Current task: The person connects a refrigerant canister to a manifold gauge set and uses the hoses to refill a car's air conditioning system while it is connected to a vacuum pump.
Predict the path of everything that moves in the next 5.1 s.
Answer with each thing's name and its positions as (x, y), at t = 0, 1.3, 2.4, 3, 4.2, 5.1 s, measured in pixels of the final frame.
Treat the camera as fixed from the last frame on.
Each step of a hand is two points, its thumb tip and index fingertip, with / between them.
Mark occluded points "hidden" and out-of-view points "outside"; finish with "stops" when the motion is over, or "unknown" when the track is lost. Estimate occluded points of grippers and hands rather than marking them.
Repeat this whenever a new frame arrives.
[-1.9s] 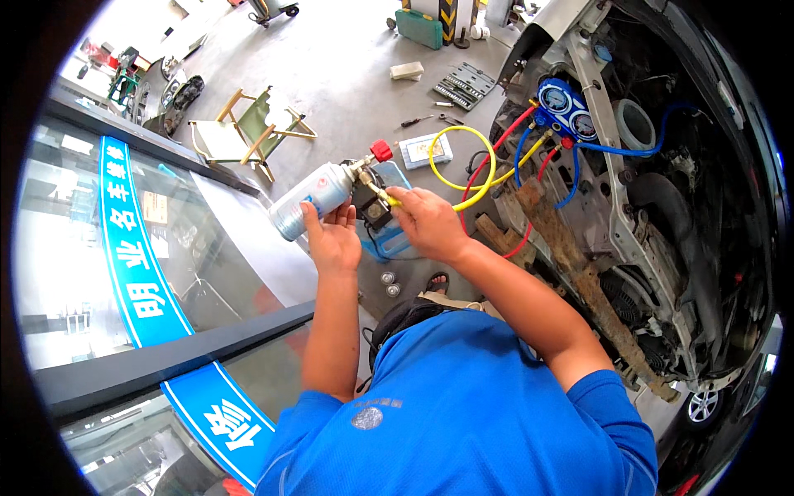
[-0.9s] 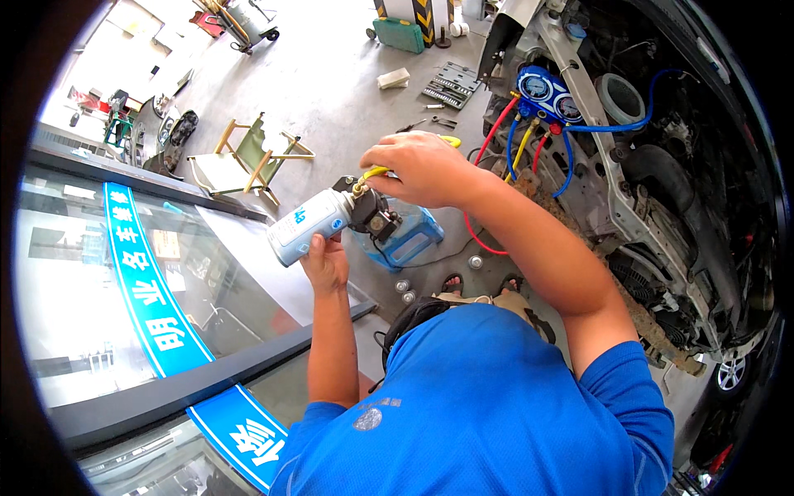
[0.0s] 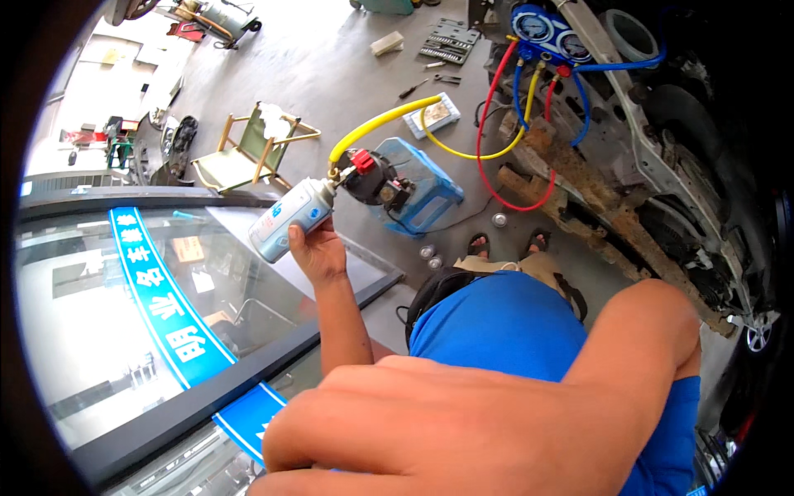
R134a refrigerant can: (290, 219) (285, 215) (303, 213) (305, 216) (294, 195) (294, 197)
yellow charging hose with red-knobbed can tap: (403, 109) (379, 97) (391, 101) (382, 145) (412, 151) (417, 154)
left hand: (290, 229)/(289, 202) (278, 224)/(286, 200) (296, 223)/(304, 196) (313, 224)/(294, 202) (304, 202)/(282, 188) (310, 206)/(281, 188)
right hand: outside (513, 239)/(507, 214) (423, 168)/(417, 108) (387, 163)/(381, 121) (393, 170)/(395, 155) (395, 171)/(397, 155)

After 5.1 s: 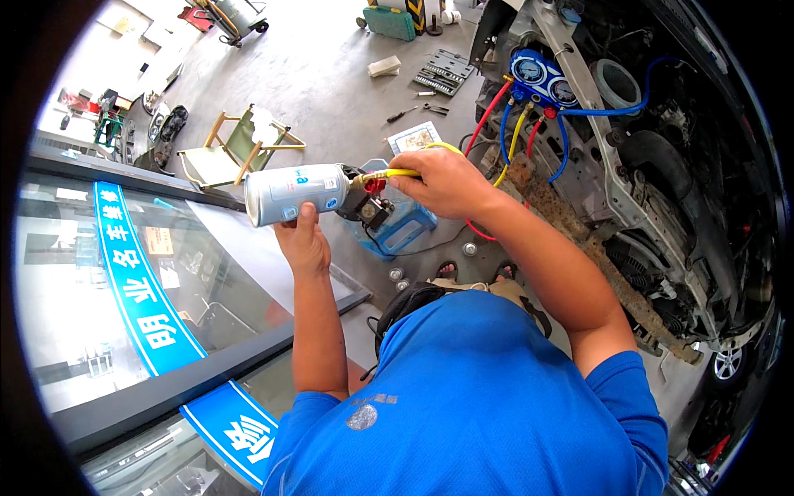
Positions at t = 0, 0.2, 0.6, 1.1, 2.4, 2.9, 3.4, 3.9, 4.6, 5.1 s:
R134a refrigerant can: (294, 193) (302, 206) (317, 203) (317, 197) (318, 194) (317, 195) (297, 187) (284, 179) (261, 192) (240, 243)
yellow charging hose with red-knobbed can tap: (416, 170) (423, 170) (428, 140) (437, 141) (463, 124) (460, 125) (428, 164) (442, 163) (418, 175) (405, 177)
left hand: (310, 204)/(281, 183) (333, 219)/(285, 183) (354, 218)/(288, 176) (356, 215)/(292, 172) (352, 214)/(297, 175) (348, 213)/(297, 176) (328, 188)/(280, 163) (312, 177)/(265, 162) (313, 190)/(271, 179) (269, 231)/(244, 231)
right hand: (395, 182)/(397, 169) (400, 182)/(402, 168) (406, 162)/(404, 149) (411, 162)/(411, 148) (416, 165)/(417, 152) (413, 165)/(414, 152) (418, 180)/(422, 156) (514, 216)/(522, 201) (520, 175)/(525, 174) (526, 142)/(530, 146)

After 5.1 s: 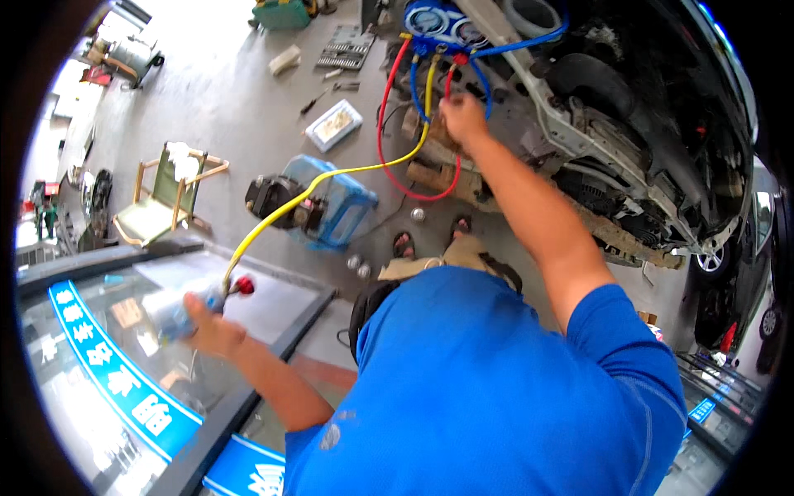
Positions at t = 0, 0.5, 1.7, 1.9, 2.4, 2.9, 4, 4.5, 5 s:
R134a refrigerant can: (184, 309) (203, 328) (235, 323) (236, 322) (296, 277) (472, 244) (578, 277) (578, 287) (573, 300)
yellow charging hose with red-knobbed can tap: (320, 177) (314, 179) (332, 178) (333, 177) (332, 179) (339, 133) (481, 169) (512, 173) (518, 193)
left hand: (205, 287)/(184, 294) (202, 315)/(188, 319) (247, 312)/(222, 311) (249, 311)/(223, 310) (320, 263)/(274, 253) (453, 251)/(455, 216) (543, 240)/(523, 246) (568, 264)/(546, 261) (572, 281)/(553, 270)
right hand: (440, 97)/(446, 100) (405, 47)/(429, 57) (411, 42)/(416, 58) (415, 43)/(414, 60) (368, 174)/(360, 171) (488, 270)/(476, 213) (608, 294)/(564, 247) (587, 318)/(561, 277) (578, 330)/(559, 288)

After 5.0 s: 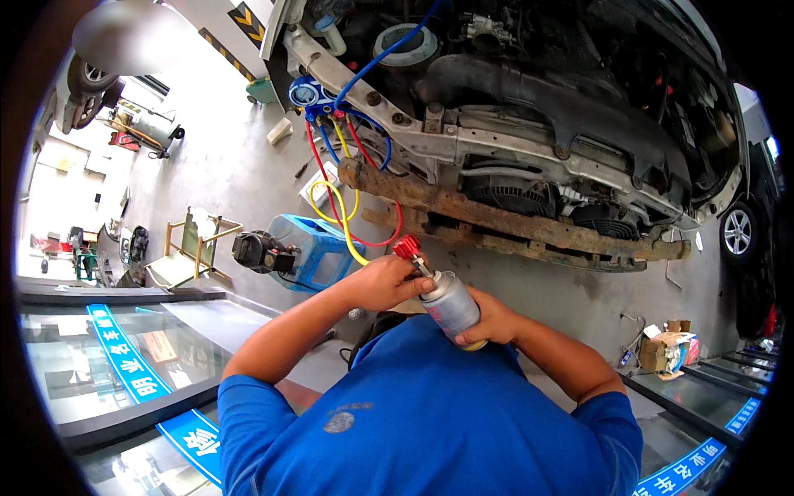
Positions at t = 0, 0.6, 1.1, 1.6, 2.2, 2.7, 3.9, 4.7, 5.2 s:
R134a refrigerant can: (453, 310) (460, 256) (452, 256) (456, 260) (467, 270) (457, 260) (399, 270) (383, 305) (381, 281)
yellow charging hose with red-knobbed can tap: (342, 211) (341, 208) (346, 216) (338, 219) (333, 226) (324, 217) (295, 196) (285, 193) (286, 192)
left hand: (430, 286)/(422, 279) (422, 237)/(405, 252) (410, 224)/(407, 250) (420, 231)/(412, 250) (433, 245)/(424, 258) (421, 234)/(417, 247) (380, 242)/(373, 248) (369, 279)/(378, 266) (363, 262)/(365, 255)
right hand: (457, 343)/(441, 298) (472, 270)/(471, 235) (469, 275)/(474, 244) (487, 263)/(475, 254) (498, 262)/(477, 266) (491, 259)/(466, 260) (384, 282)/(399, 243) (387, 308)/(371, 272) (367, 296)/(381, 253)

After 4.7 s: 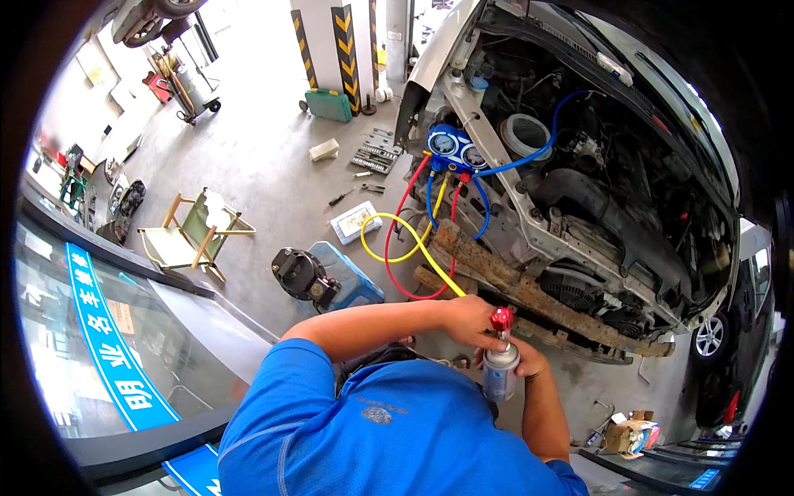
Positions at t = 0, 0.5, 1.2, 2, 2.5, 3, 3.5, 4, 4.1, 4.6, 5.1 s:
R134a refrigerant can: (500, 371) (490, 349) (490, 343) (492, 364) (488, 375) (478, 363) (480, 367) (480, 365) (479, 365) (478, 358) (481, 364)
yellow charging hose with red-knobbed can tap: (417, 239) (412, 238) (405, 231) (427, 235) (421, 235) (445, 245) (454, 254) (450, 250) (451, 250) (430, 239) (430, 237)
left hand: (499, 348)/(496, 336) (490, 331)/(476, 323) (487, 328)/(478, 318) (481, 343)/(486, 331) (481, 348)/(484, 338) (476, 328)/(474, 322) (465, 331)/(470, 315) (456, 337)/(466, 321) (458, 337)/(467, 322) (462, 336)/(462, 325) (473, 338)/(474, 325)
right hand: (514, 375)/(484, 340) (477, 360)/(490, 324) (475, 354)/(488, 319) (484, 371)/(479, 331) (504, 384)/(464, 362) (478, 363)/(459, 339) (484, 363)/(461, 338) (481, 365)/(457, 340) (479, 365)/(456, 339) (465, 365)/(464, 334) (489, 359)/(458, 341)

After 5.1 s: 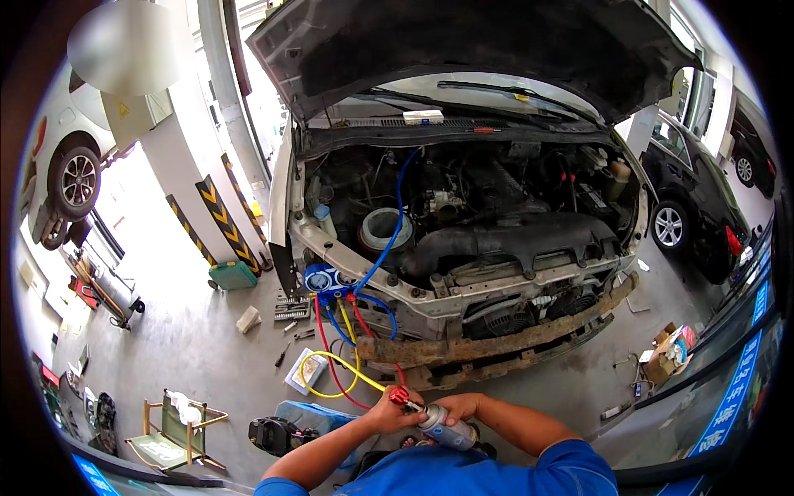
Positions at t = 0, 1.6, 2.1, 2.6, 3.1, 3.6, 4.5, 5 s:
R134a refrigerant can: (448, 429) (431, 416) (430, 408) (428, 408) (428, 407) (420, 400) (397, 421) (390, 424)
yellow charging hose with red-knobbed can tap: (341, 362) (330, 365) (335, 371) (336, 374) (342, 380) (345, 379) (339, 366) (334, 364)
left hand: (424, 415)/(419, 405) (424, 404)/(409, 406) (426, 397)/(410, 402) (424, 399)/(410, 403) (414, 386)/(417, 404) (399, 380)/(408, 399) (373, 374)/(384, 394) (366, 370)/(376, 398)
right hand: (448, 423)/(419, 423) (422, 427)/(422, 405) (421, 422)/(431, 395) (420, 424)/(429, 396) (423, 426)/(433, 394) (416, 420)/(425, 389) (403, 440)/(385, 396) (397, 442)/(375, 396)

